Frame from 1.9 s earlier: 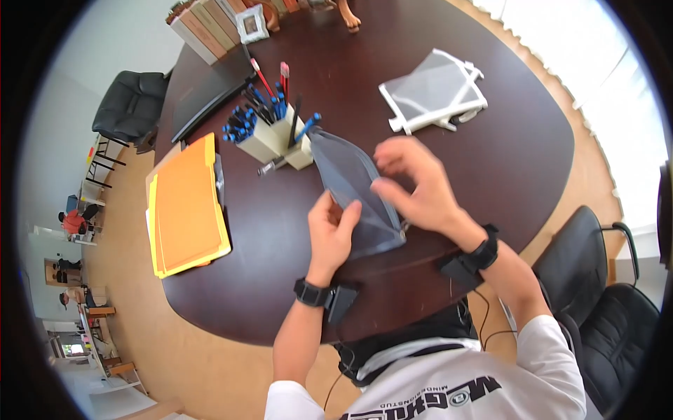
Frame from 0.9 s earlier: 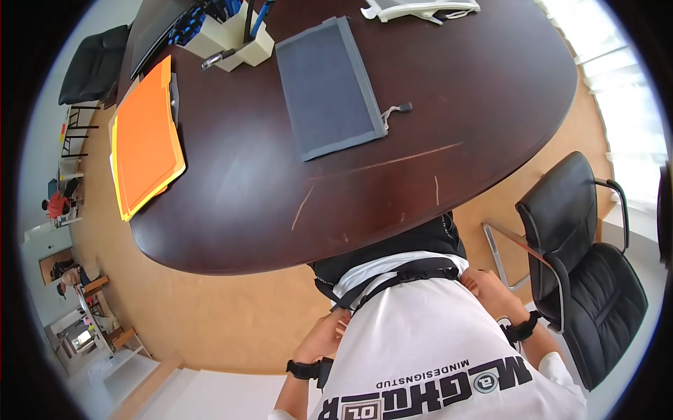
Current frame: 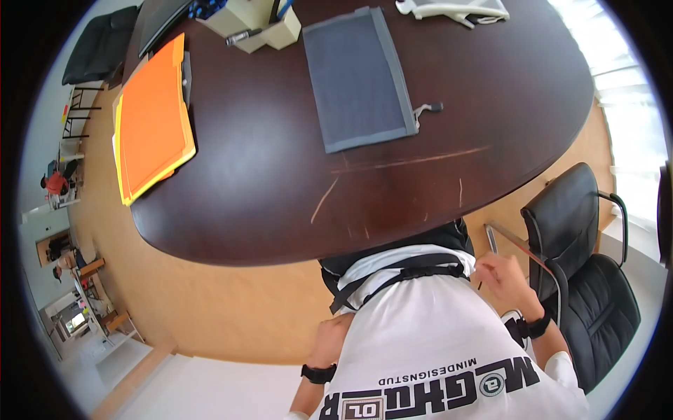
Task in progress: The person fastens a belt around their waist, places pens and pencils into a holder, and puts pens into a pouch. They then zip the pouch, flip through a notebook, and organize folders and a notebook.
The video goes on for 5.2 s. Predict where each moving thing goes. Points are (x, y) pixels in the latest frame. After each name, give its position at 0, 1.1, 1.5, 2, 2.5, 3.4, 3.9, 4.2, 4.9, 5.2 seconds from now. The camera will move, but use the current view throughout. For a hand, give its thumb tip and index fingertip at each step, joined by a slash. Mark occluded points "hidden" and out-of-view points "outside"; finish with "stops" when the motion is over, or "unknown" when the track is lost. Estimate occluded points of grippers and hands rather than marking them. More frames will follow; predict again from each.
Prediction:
left hand: (360, 333)/(357, 322) (356, 330)/(355, 328) (358, 318)/(355, 315) (361, 339)/(355, 336) (362, 295)/(362, 286) (407, 282)/(406, 272) (374, 291)/(375, 285) (370, 290)/(371, 282) outside outside
right hand: (481, 279)/(478, 276) (475, 292)/(477, 290) (466, 298)/(471, 295) (479, 274)/(479, 271) (485, 298)/(481, 292) (475, 295)/(477, 290) (452, 273)/(455, 267) (465, 270)/(469, 258) (512, 208)/(510, 191) (485, 243)/(480, 233)

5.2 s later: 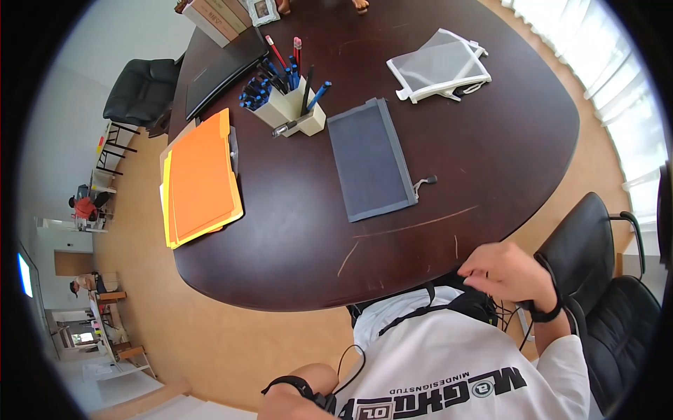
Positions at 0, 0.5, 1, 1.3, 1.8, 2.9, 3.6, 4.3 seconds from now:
left hand: outside (367, 357)/(371, 348) (367, 355)/(366, 351) (328, 308)/(328, 307) (321, 155)/(318, 151) (294, 145)/(296, 147) (280, 144)/(286, 145) (317, 162)/(322, 158)
right hand: (472, 281)/(467, 274) (460, 310)/(452, 305) (448, 306)/(441, 299) (476, 292)/(468, 281) (410, 99)/(404, 102) (331, 227)/(332, 185) (301, 251)/(302, 237) (364, 72)/(362, 73)

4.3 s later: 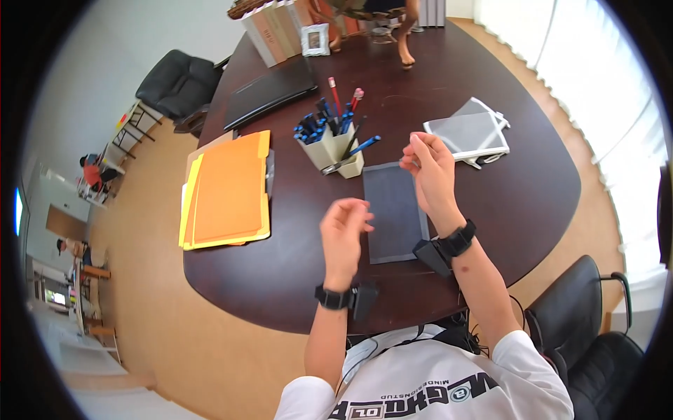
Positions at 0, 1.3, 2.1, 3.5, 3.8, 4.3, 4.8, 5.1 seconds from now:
cream hexagonal pen holder: (332, 152) (332, 152) (331, 171) (333, 179) stops
pair of black and blue pens: (357, 144) (357, 144) (357, 144) (360, 160) (361, 158) (403, 116) (369, 121) (341, 128)
left hand: (360, 205)/(364, 203) (326, 190)/(316, 187) (339, 175)/(313, 162) (335, 188)/(317, 165) stops
right hand: (415, 138)/(411, 137) (421, 143)/(421, 147) (400, 167)/(405, 165) (357, 169)/(352, 155) (353, 162)/(352, 158) (399, 111)/(398, 103) (364, 115)/(366, 105) (334, 123)/(337, 114)

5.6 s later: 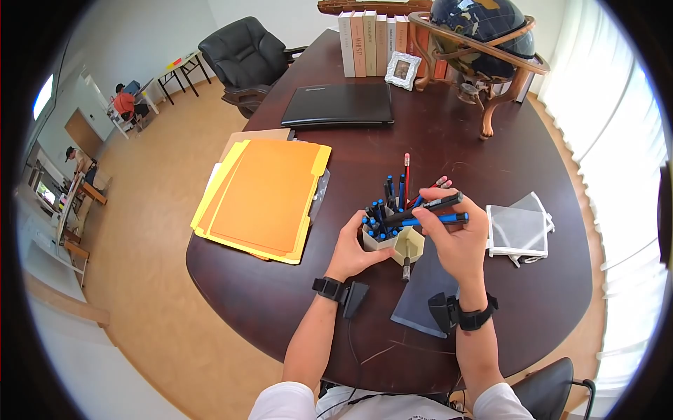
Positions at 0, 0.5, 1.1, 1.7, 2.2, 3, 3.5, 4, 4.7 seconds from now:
pair of black and blue pens: (427, 215) (418, 216) (412, 210) (390, 219) (388, 225) hidden hidden hidden hidden
black and clear gel pen: (406, 267) (406, 267) (406, 267) (406, 267) (406, 267) (406, 267) (407, 267) (443, 229) (433, 232)
right hand: (416, 212)/(422, 194) (408, 218)/(420, 183) (399, 218)/(407, 181) (395, 229)/(391, 202) (387, 232)/(384, 208) (404, 223)/(400, 192) (408, 281)/(402, 273) (465, 221)/(464, 215) (493, 228)/(495, 213)

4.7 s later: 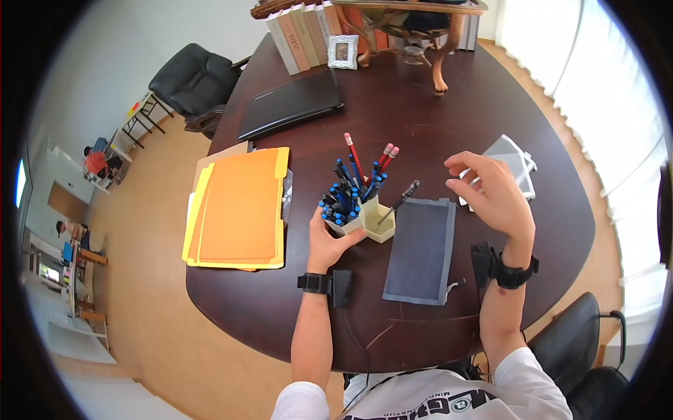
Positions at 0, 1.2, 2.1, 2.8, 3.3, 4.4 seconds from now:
gray mesh zipper pouch: (420, 251) (445, 254) (415, 283) (403, 272) (407, 271) (412, 275)
left hand: (364, 232)/(348, 205) (426, 275)/(414, 259) (371, 290)/(364, 286) (364, 292)/(348, 296) (368, 297)/(354, 299) (373, 299)/(361, 299)
right hand: (453, 183)/(452, 167) (446, 286)/(441, 266) (469, 298)/(464, 296) unknown

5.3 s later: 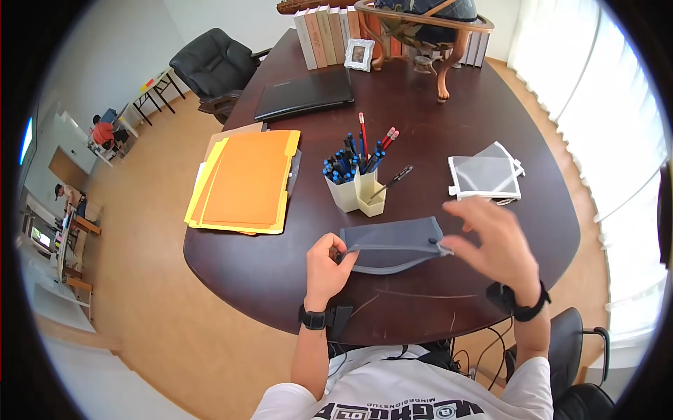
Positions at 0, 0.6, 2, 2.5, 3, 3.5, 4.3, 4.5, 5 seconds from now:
gray mesh zipper pouch: (392, 245) (390, 228) (374, 231) (366, 232) (363, 234) (376, 233) (373, 229) stops
black and clear gel pen: (391, 182) (391, 182) (418, 155) (389, 202) (366, 214) (365, 204) stops
left hand: (356, 249)/(342, 253) (353, 223)/(347, 217) (331, 215)/(322, 220) (334, 216)/(326, 224) (339, 219)/(329, 228) stops
right hand: (447, 242)/(452, 207) (436, 236)/(437, 225) (440, 149)/(438, 147) (396, 221)/(399, 208) (391, 229)/(393, 222) (405, 189)/(403, 176) (377, 172)/(374, 152) (374, 169)/(372, 153) (368, 164)/(366, 151)

